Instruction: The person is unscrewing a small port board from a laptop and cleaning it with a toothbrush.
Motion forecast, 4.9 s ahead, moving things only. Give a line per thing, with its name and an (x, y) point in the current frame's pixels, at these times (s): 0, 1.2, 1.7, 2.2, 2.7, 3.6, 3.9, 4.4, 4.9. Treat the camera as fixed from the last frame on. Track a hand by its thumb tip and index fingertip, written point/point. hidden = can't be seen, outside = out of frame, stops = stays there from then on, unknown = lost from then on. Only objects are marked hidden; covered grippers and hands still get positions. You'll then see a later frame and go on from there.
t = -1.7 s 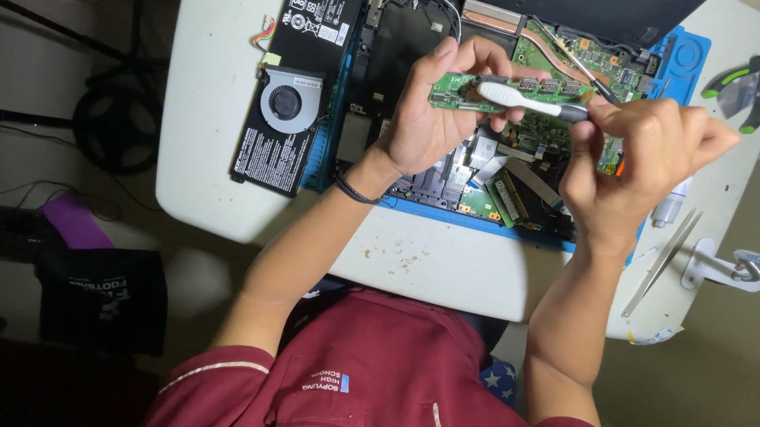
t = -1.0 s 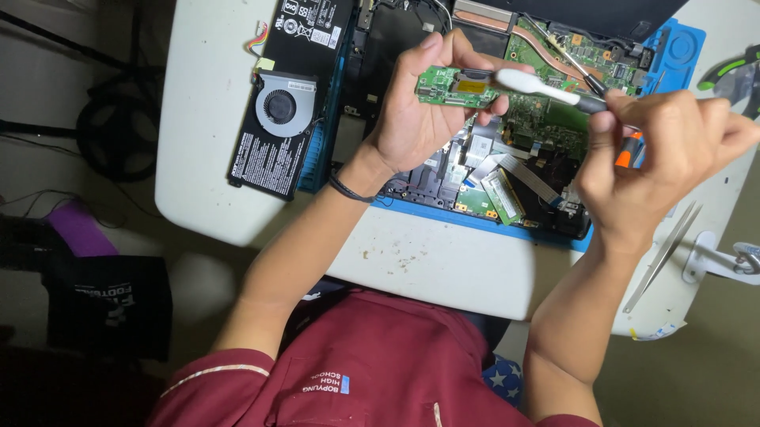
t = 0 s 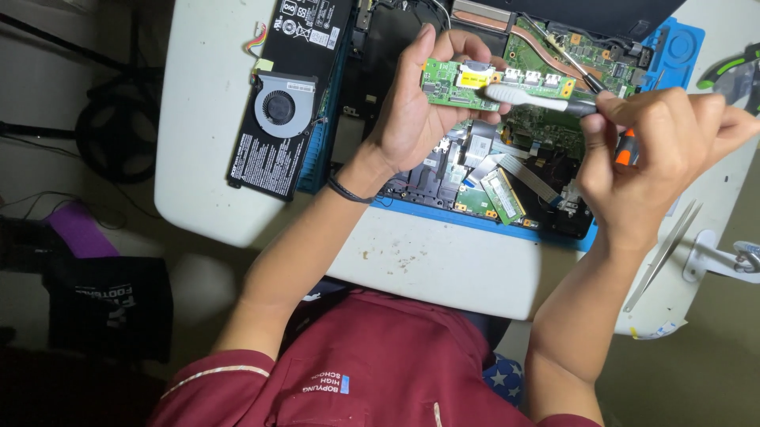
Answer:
white and black toothbrush: (575, 107) (587, 102) (586, 103) (585, 102) (581, 105) (570, 112) (585, 99) (571, 108) (558, 120)
left hand: (432, 33)/(480, 67) (433, 30)/(469, 67) (433, 37)/(463, 68) (433, 37)/(462, 68) (428, 38)/(461, 68) (434, 44)/(462, 76) (434, 45)/(467, 76) (427, 43)/(459, 69) (428, 42)/(460, 72)
right hand: (603, 106)/(607, 117) (610, 101)/(619, 122) (611, 105)/(622, 122) (614, 103)/(622, 118) (607, 105)/(614, 118) (592, 109)/(599, 128) (612, 99)/(615, 118) (596, 103)/(597, 122) (576, 119)/(583, 129)

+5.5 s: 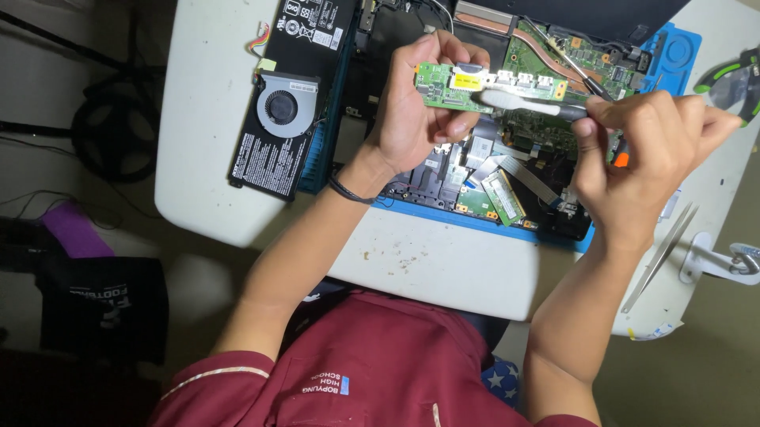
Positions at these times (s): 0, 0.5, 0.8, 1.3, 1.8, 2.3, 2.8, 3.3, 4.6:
small green port board: (488, 88) (497, 97) (498, 98) (488, 84) (494, 87) (501, 89) (505, 110) (501, 103) (502, 97)
white and black toothbrush: (568, 111) (528, 114) (534, 113) (544, 117) (532, 115) (533, 112) (525, 104) (524, 104) (552, 104)
left hand: (431, 45)/(461, 69) (443, 53)/(474, 80) (444, 51)/(474, 80) (431, 42)/(464, 65) (438, 49)/(470, 72) (439, 46)/(482, 74) (446, 45)/(504, 90) (409, 32)/(491, 89) (424, 36)/(490, 83)
right hand: (596, 111)/(594, 123) (551, 110)/(554, 119) (553, 111)/(561, 119) (571, 112)/(573, 121) (566, 108)/(563, 123) (560, 108)/(564, 116) (548, 98)/(556, 113) (548, 102)/(553, 113) (585, 108)/(583, 114)

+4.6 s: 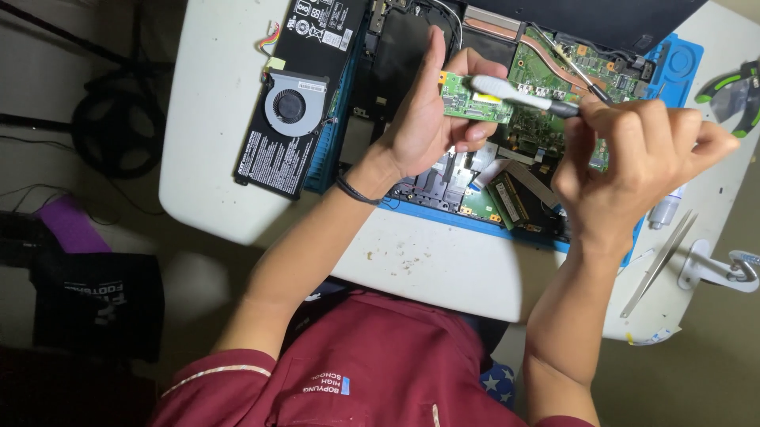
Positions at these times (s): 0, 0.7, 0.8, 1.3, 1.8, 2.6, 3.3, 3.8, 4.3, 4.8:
small green port board: (511, 100) (513, 111) (512, 115) (513, 117) (510, 112) (506, 100) (515, 116) (513, 113) (511, 109) (509, 107)
white and black toothbrush: (559, 108) (528, 115) (533, 108) (543, 107) (536, 118) (539, 124) (528, 123) (531, 129) (547, 123) (553, 125)
left hand: (435, 37)/(498, 86) (432, 39)/(507, 98) (433, 40)/(507, 97) (427, 37)/(504, 102) (435, 37)/(502, 99) (460, 64)/(492, 81) (444, 34)/(514, 103) (455, 41)/(512, 97) (440, 36)/(513, 97) (439, 35)/(509, 94)
right hand: (592, 113)/(589, 118) (550, 114)/(555, 119) (559, 107)/(563, 115) (570, 109)/(571, 115) (557, 118)/(564, 132) (563, 121)/(569, 129) (553, 119)/(560, 132) (559, 124)/(564, 140) (577, 115)/(580, 136) (581, 120)/(582, 131)

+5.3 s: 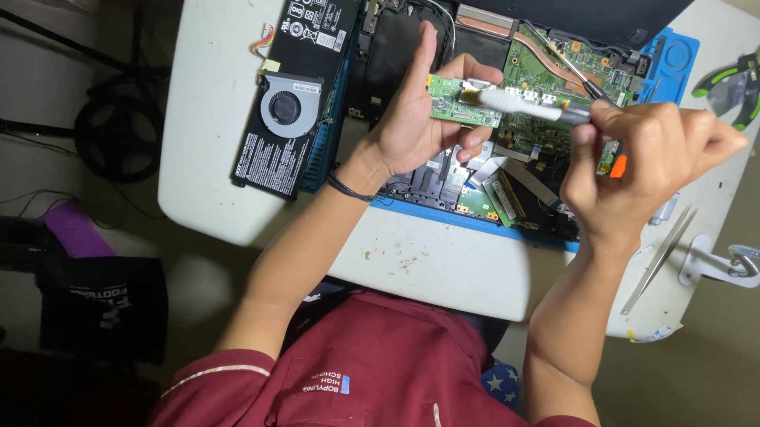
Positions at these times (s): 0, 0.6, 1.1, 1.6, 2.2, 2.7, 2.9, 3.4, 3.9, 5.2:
small green port board: (498, 102) (491, 94) (491, 90) (487, 87) (493, 94) (494, 99) (495, 98) (488, 90) (496, 103) (503, 110)
white and black toothbrush: (569, 115) (555, 114) (507, 123) (564, 114) (542, 116) (574, 105) (575, 111) (574, 127) (548, 121) (534, 114)
left hand: (424, 31)/(495, 88) (414, 31)/(490, 76) (412, 31)/(485, 71) (410, 27)/(482, 70) (416, 29)/(486, 79) (423, 31)/(485, 84) (425, 33)/(487, 82) (409, 27)/(480, 72) (426, 35)/(490, 88) (432, 39)/(495, 98)
right hand: (597, 118)/(597, 125) (581, 116)/(589, 120) (541, 121)/(540, 131) (592, 117)/(593, 121) (563, 114)/(568, 119) (603, 113)/(602, 122) (606, 114)/(601, 125) (602, 124)/(602, 139) (572, 119)/(577, 125) (560, 113)/(566, 121)

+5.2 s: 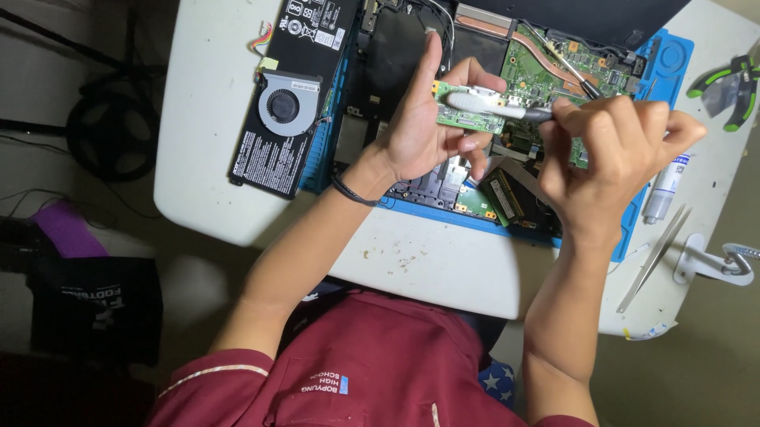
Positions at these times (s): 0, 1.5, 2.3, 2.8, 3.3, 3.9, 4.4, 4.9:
small green port board: (502, 109) (500, 114) (500, 114) (487, 95) (488, 95) (485, 96) (480, 91) (469, 79)
white and black toothbrush: (533, 114) (514, 119) (515, 125) (542, 130) (563, 122) (596, 104) (595, 110) (620, 111)
left hand: (432, 38)/(494, 97) (419, 35)/(501, 102) (430, 32)/(496, 98) (447, 41)/(483, 80) (440, 42)/(482, 78) (440, 38)/(478, 79) (432, 31)/(471, 73) (416, 18)/(458, 59)
right hand: (559, 113)/(564, 121) (537, 117)/(544, 126) (541, 122)/(544, 133) (570, 126)/(576, 137) (590, 121)/(590, 129) (626, 114)/(624, 127) (613, 113)/(617, 123) (636, 116)/(643, 135)

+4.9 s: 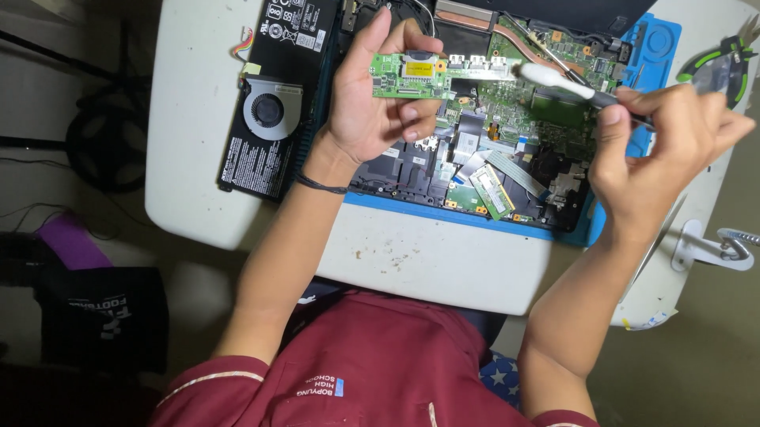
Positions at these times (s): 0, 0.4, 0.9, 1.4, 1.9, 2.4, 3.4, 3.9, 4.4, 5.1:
small green port board: (443, 75) (453, 85) (466, 97) (478, 78) (463, 63) (484, 80) (477, 82) (482, 88) (480, 87) (488, 91)
white and black toothbrush: (600, 98) (616, 82) (588, 104) (582, 117) (539, 95) (536, 100) (540, 104) (572, 111) (512, 109) (507, 111)
left hand: (385, 16)/(431, 56) (403, 31)/(440, 73) (456, 109)/(471, 64) (471, 95)/(467, 40) (460, 83)/(448, 34) (483, 110)/(485, 59) (473, 106)/(473, 53) (477, 114)/(471, 50) (477, 114)/(477, 52) (483, 120)/(493, 65)
right hand: (615, 103)/(625, 121) (630, 89)/(629, 95) (533, 104)/(543, 98) (545, 102)/(547, 95) (554, 102)/(552, 92) (550, 98)/(551, 109) (560, 96)/(569, 97) (604, 100)/(597, 107) (528, 103)/(536, 103) (530, 108)/(534, 107)

